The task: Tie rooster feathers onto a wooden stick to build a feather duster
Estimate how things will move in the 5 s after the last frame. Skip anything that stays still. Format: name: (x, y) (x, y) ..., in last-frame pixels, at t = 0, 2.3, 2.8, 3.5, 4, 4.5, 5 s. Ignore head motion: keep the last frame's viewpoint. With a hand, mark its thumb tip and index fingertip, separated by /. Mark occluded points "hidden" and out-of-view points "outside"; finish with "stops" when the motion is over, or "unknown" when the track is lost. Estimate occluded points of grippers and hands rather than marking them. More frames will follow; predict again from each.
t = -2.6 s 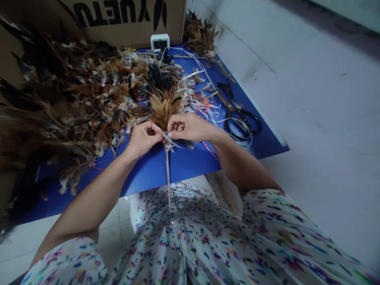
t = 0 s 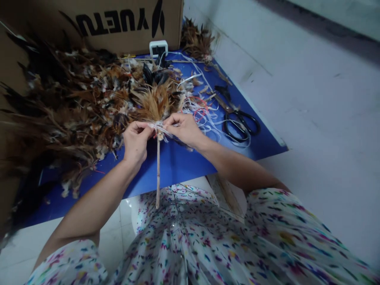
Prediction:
feather duster on wooden stick: (157, 111) (208, 151) (200, 155) (188, 166) (188, 167) (189, 169) (186, 169)
white tying string: (157, 127) (166, 142) (165, 142) (165, 134) (166, 134) (164, 137) (165, 139)
left hand: (154, 126)/(147, 127) (167, 136)/(164, 137) (165, 135)/(163, 137) (168, 134)/(159, 133) (167, 139)/(166, 137) (166, 138)/(165, 142) (169, 138)/(165, 142)
right hand: (163, 128)/(166, 129) (167, 133)/(167, 134) (167, 134)/(168, 137) (168, 135)/(166, 134) (166, 135)/(169, 130) (159, 136)/(166, 130) (174, 137)/(167, 136)

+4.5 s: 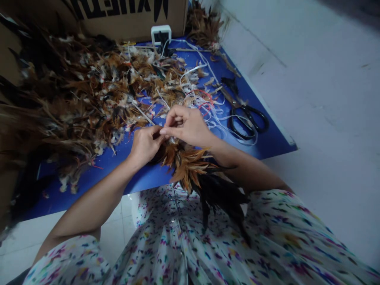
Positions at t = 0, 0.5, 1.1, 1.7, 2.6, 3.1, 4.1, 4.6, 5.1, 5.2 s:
feather duster on wooden stick: (190, 166) (187, 167) (189, 165) (188, 164) (188, 164) (165, 168) stops
left hand: (167, 134)/(165, 137) (170, 134)/(166, 137) (173, 134)/(164, 136) (172, 138)/(163, 136) (166, 136)/(167, 138) (165, 133)/(164, 133) (162, 129)/(160, 132) (166, 129)/(160, 132) (167, 132)/(156, 131) (167, 131)/(156, 131)
right hand: (159, 131)/(167, 125) (176, 133)/(168, 131) (173, 135)/(171, 136) (171, 130)/(165, 131) (172, 130)/(165, 130) (166, 130)/(165, 126) (167, 128)/(166, 128) (171, 128)/(169, 127) (172, 132)/(171, 130) (172, 132)/(171, 131)

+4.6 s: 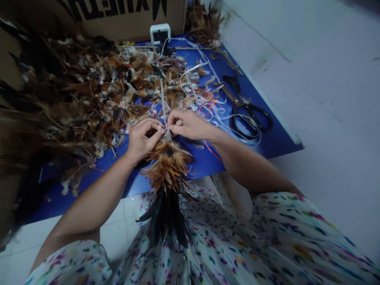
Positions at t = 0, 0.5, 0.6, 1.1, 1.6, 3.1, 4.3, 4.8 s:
feather duster on wooden stick: (167, 168) (165, 167) (165, 167) (163, 169) (163, 169) (161, 170) (160, 170) (143, 165)
white tying string: (167, 129) (168, 131) (168, 131) (168, 131) (167, 133) (166, 134) (161, 132) (159, 128)
left hand: (167, 130)/(160, 133) (167, 133)/(157, 132) (167, 133)/(156, 132) (168, 132)/(156, 131) (166, 132)/(155, 131) (168, 130)/(154, 132) (164, 129)/(153, 130) (158, 126)/(151, 126)
right hand: (172, 129)/(169, 128) (173, 133)/(171, 131) (173, 133)/(171, 132) (176, 134)/(174, 135) (175, 137)/(172, 136) (177, 140)/(177, 141) (168, 133)/(159, 133) (164, 127)/(160, 126)

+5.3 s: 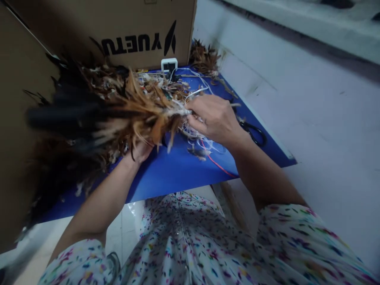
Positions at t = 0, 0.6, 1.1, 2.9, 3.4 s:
feather duster on wooden stick: (137, 113) (137, 85) (142, 99) (131, 99) (153, 107)
pile of white and pink strings: (202, 141) (202, 141) (202, 141) (194, 115) (202, 117)
left hand: (157, 126)/(157, 122) (165, 132)/(161, 124) (159, 127)/(163, 128) (142, 115)/(149, 120) (158, 125)/(158, 133)
right hand: (190, 113)/(185, 112) (170, 115)/(174, 115) (161, 128)/(165, 132) (188, 119)/(187, 111) (166, 133)/(164, 134)

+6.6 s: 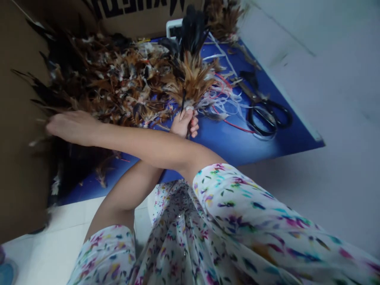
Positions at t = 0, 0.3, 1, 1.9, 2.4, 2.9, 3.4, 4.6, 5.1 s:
feather duster on wooden stick: (190, 83) (187, 85) (190, 81) (189, 77) (206, 62) (198, 66) (198, 68) (190, 74) (189, 72)
brown feather tuft: (43, 135) (83, 124) (188, 97) (189, 91) hidden hidden hidden hidden hidden
brown feather tuft: hidden hidden hidden hidden hidden (121, 117) (110, 87) (186, 98) (185, 99)
left hand: (191, 108)/(194, 114) (190, 107)/(191, 114) (197, 107)/(192, 119) (193, 104)/(194, 117) (179, 129)/(175, 128) (140, 129)/(135, 130) (123, 100)/(113, 109) (193, 114)/(183, 119) (195, 116)/(183, 118)

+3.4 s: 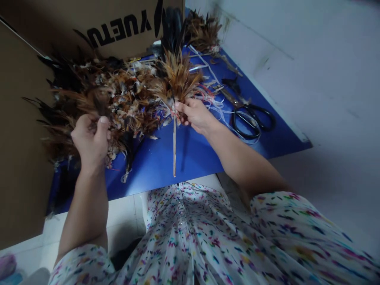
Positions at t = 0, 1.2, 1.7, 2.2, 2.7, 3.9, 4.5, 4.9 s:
feather duster on wooden stick: (175, 83) (167, 90) (166, 88) (164, 90) (165, 90) (174, 84) stops
brown feather tuft: (97, 107) (166, 111) (166, 111) (166, 111) (167, 110) hidden hidden hidden
left hand: (109, 117)/(102, 125) (172, 125)/(166, 129) (174, 126)/(166, 128) (172, 125)/(164, 126) (173, 126)/(166, 128) (142, 104)/(135, 108) (128, 158)/(122, 161) (128, 167)/(124, 169)
right hand: (169, 100)/(178, 111) (162, 112)/(174, 117) (161, 115)/(170, 119) (169, 123)/(172, 119) (160, 121)/(170, 121) (164, 115)/(174, 114) stops

